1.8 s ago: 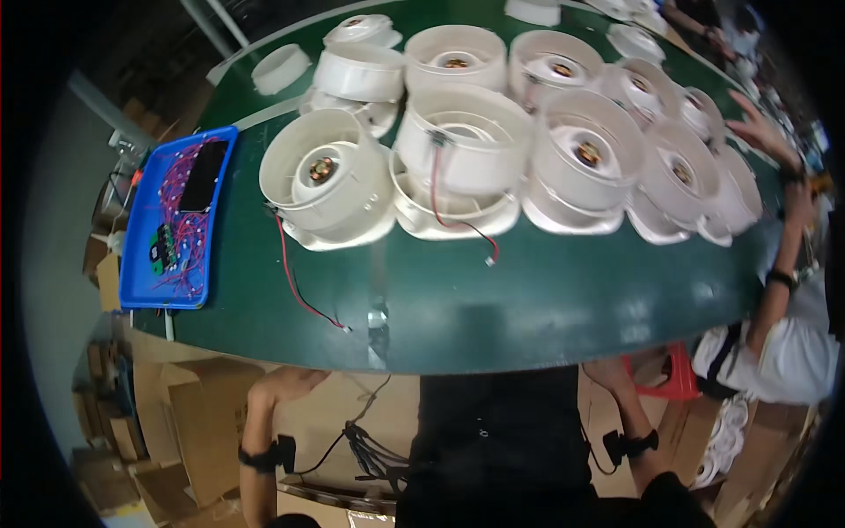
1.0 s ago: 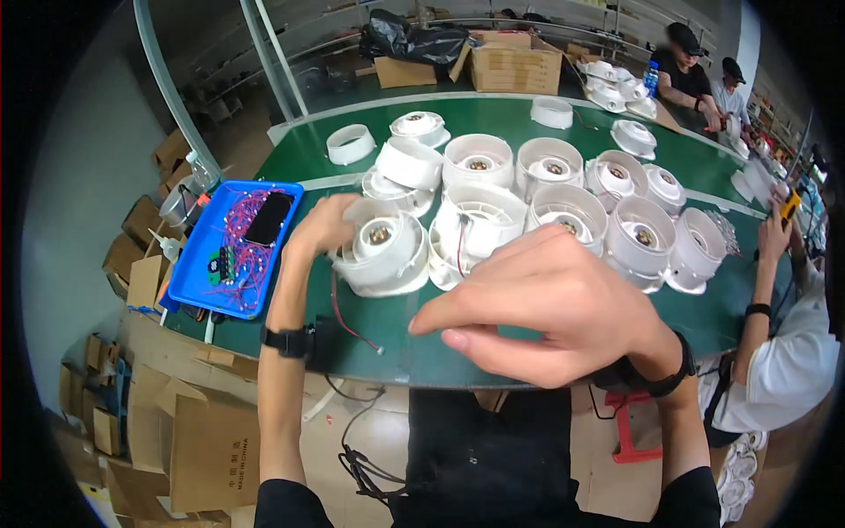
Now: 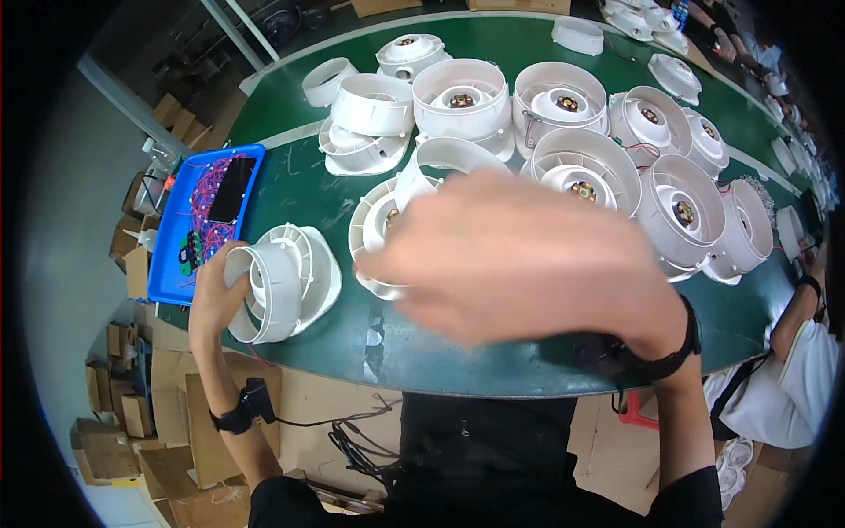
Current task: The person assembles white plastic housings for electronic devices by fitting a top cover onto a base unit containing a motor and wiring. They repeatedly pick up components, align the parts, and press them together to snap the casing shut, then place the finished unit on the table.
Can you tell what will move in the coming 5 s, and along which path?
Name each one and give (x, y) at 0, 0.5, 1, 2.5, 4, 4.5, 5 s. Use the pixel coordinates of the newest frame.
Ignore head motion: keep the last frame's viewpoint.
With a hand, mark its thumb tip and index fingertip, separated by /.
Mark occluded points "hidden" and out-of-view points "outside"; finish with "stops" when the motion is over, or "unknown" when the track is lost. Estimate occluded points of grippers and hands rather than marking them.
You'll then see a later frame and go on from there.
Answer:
white plastic ring cover with red wire: (263, 293) (278, 287) (272, 292) (352, 172) (409, 109) (505, 171) (467, 82)
white plastic base with motor: (304, 275) (315, 267) (312, 270) (457, 324) stops
white plastic ring cover with red wire: (449, 174) (369, 172) (392, 200) (425, 109) stops
left hand: (244, 274)/(246, 250) (244, 271)/(247, 248) (243, 274)/(248, 253) (261, 114)/(291, 47) outside/(390, 40) (474, 194)/(457, 96) (425, 153)/(434, 110)
right hand: (417, 285)/(429, 259) (413, 232)/(419, 205) (439, 260)/(414, 240) (501, 28)/(452, 89) outside/(599, 49) (478, 43)/(567, 77) outside

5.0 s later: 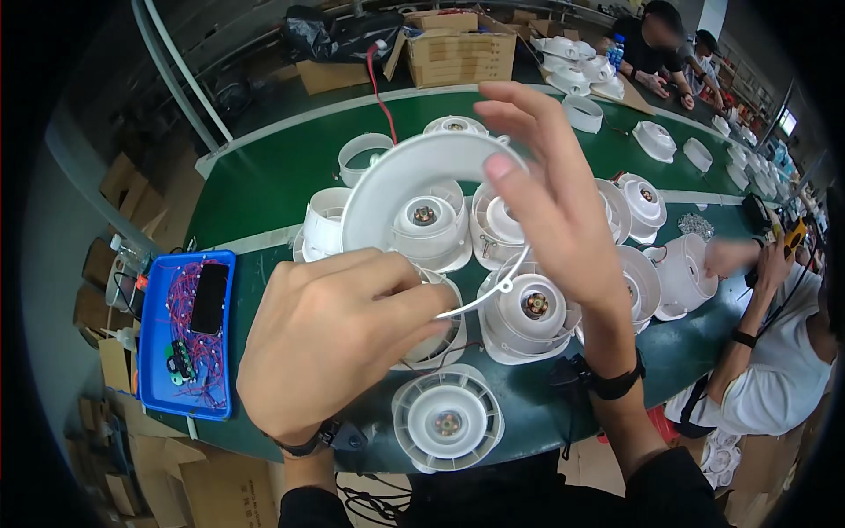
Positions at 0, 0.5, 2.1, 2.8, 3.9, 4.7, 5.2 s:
white plastic ring cover with red wire: (438, 222) (507, 224) (444, 226) (459, 202) (435, 174) (434, 214) (446, 218)
left hand: (428, 335)/(433, 302) (470, 309)/(463, 261) (429, 292)/(402, 138) (433, 207)/(426, 116) (413, 219)/(375, 112) (439, 268)/(373, 82) (448, 211)/(434, 129)
right hand: (491, 160)/(495, 97) (541, 151)/(513, 86) (500, 322)/(428, 260) (492, 311)/(457, 246) (486, 255)/(486, 89) (487, 244)/(494, 84) (495, 198)/(504, 83)

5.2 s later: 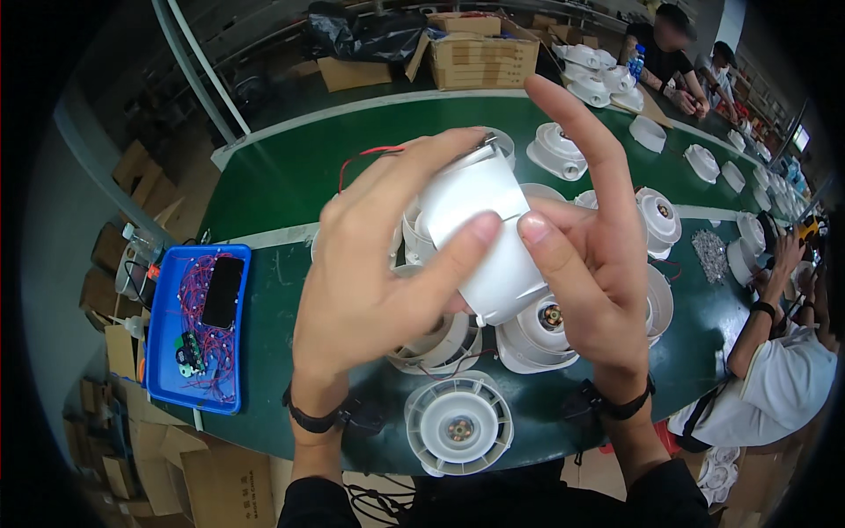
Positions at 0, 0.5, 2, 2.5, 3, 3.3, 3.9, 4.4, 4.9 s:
white plastic ring cover with red wire: (481, 235) (476, 238) (284, 187) (365, 168) stops
white plastic base with motor: (458, 424) (458, 424) (458, 424) (458, 424) (455, 420) (392, 467) (315, 159) (394, 161) (442, 157)
left hand: (484, 229)/(472, 142) (493, 250)/(465, 150) (293, 208)/(277, 184) (401, 404)/(396, 359) (409, 439)/(397, 398) (340, 466)/(342, 426) (271, 177)/(281, 158) (361, 161)/(359, 143) (405, 303)/(428, 269)
right hand: (536, 223)/(546, 101) (525, 220)/(520, 110) (467, 297)/(427, 293) (517, 298)/(480, 301) (591, 293)/(571, 293) (637, 294)/(622, 288) (598, 341)/(585, 307) (625, 288)/(597, 249) (635, 272)/(590, 242)

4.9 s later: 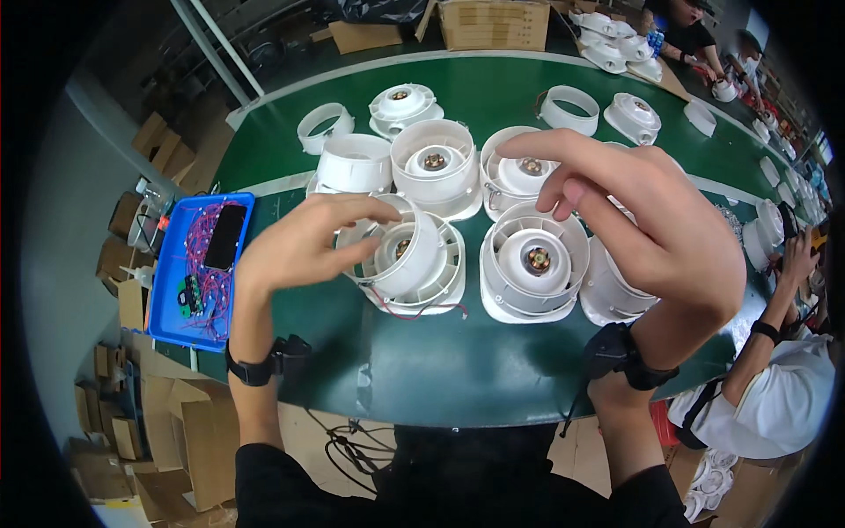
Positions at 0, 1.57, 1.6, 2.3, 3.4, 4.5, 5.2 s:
white plastic ring cover with red wire: (389, 246) (356, 167) (358, 170) (410, 177) (420, 118) (470, 95) (429, 90)
left hand: (364, 237)/(389, 206) (344, 164)/(320, 113) (347, 164)/(324, 113) (345, 198)/(401, 157) (427, 237)/(379, 200) (421, 185)/(421, 162) (375, 106)/(369, 87)
right hand: (583, 191)/(526, 158) (410, 124)/(421, 147) (399, 126)/(422, 157) (375, 240)/(449, 255) (584, 61)/(544, 99) (510, 48)/(520, 9) (440, 96)/(461, 8)

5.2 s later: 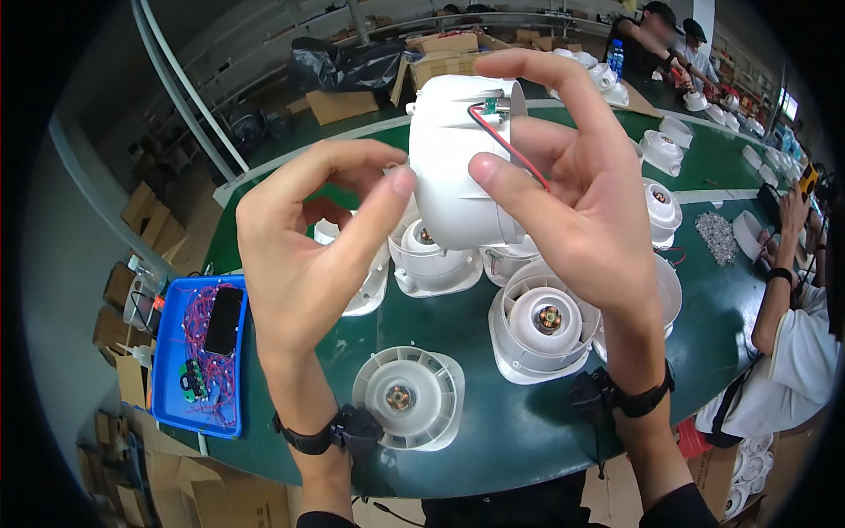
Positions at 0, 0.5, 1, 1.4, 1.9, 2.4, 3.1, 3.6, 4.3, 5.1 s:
white plastic ring cover with red wire: (465, 161) (464, 182) (482, 211) (500, 218) (495, 195) (463, 188) (404, 182) (398, 192) (428, 168) (447, 184)
left hand: (400, 179)/(389, 157) (341, 151)/(336, 178) (391, 203)/(335, 90) (476, 217)/(459, 126) (494, 242)/(421, 68) (314, 136)/(328, 85) (427, 284)/(270, 59) (452, 312)/(257, 49) (322, 190)/(294, 68) (465, 275)/(358, 48)
right hand: (475, 167)/(484, 66) (480, 165)/(475, 73) (483, 168)/(470, 82) (494, 154)/(476, 71) (502, 134)/(478, 66) (512, 172)/(481, 79) (533, 276)/(477, 89) (743, 274)/(475, 175) (525, 249)/(479, 198) (492, 192)/(445, 165)

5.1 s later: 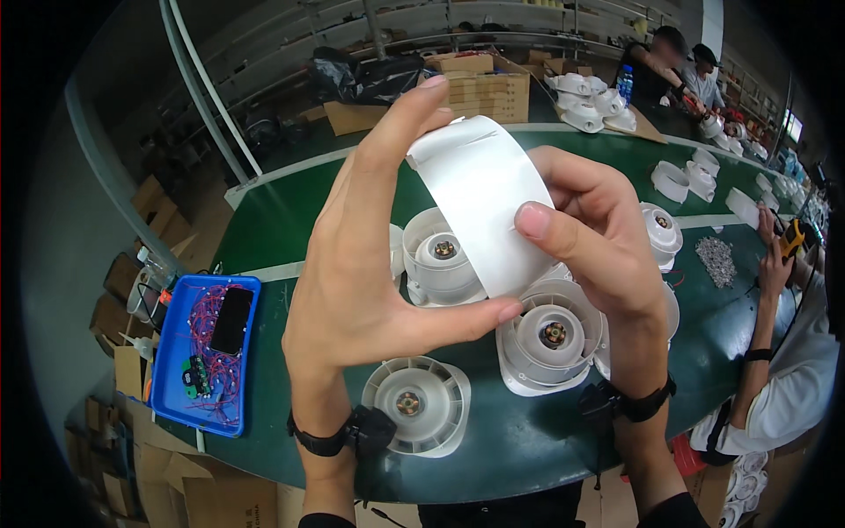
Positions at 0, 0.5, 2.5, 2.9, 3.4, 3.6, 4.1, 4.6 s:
white plastic ring cover with red wire: (494, 196) (494, 196) (494, 196) (494, 196) (494, 196) (494, 196) (475, 188) (616, 169)
white plastic ring cover with red wire: (482, 205) (459, 189) (354, 192) (339, 222) (493, 193) stops
left hand: (493, 286)/(417, 75) (412, 192)/(366, 92) (314, 232)/(310, 220) (305, 229)/(305, 213) (465, 208)/(474, 212) (477, 219)/(483, 221) (433, 212)/(446, 194) (425, 172)/(443, 157)
right hand: (527, 215)/(483, 188) (521, 257)/(483, 207) (525, 316)/(480, 287) (619, 297)/(582, 247) (703, 281)/(667, 225) (698, 270)/(670, 216) (696, 273)/(669, 213) (700, 268)/(669, 206)

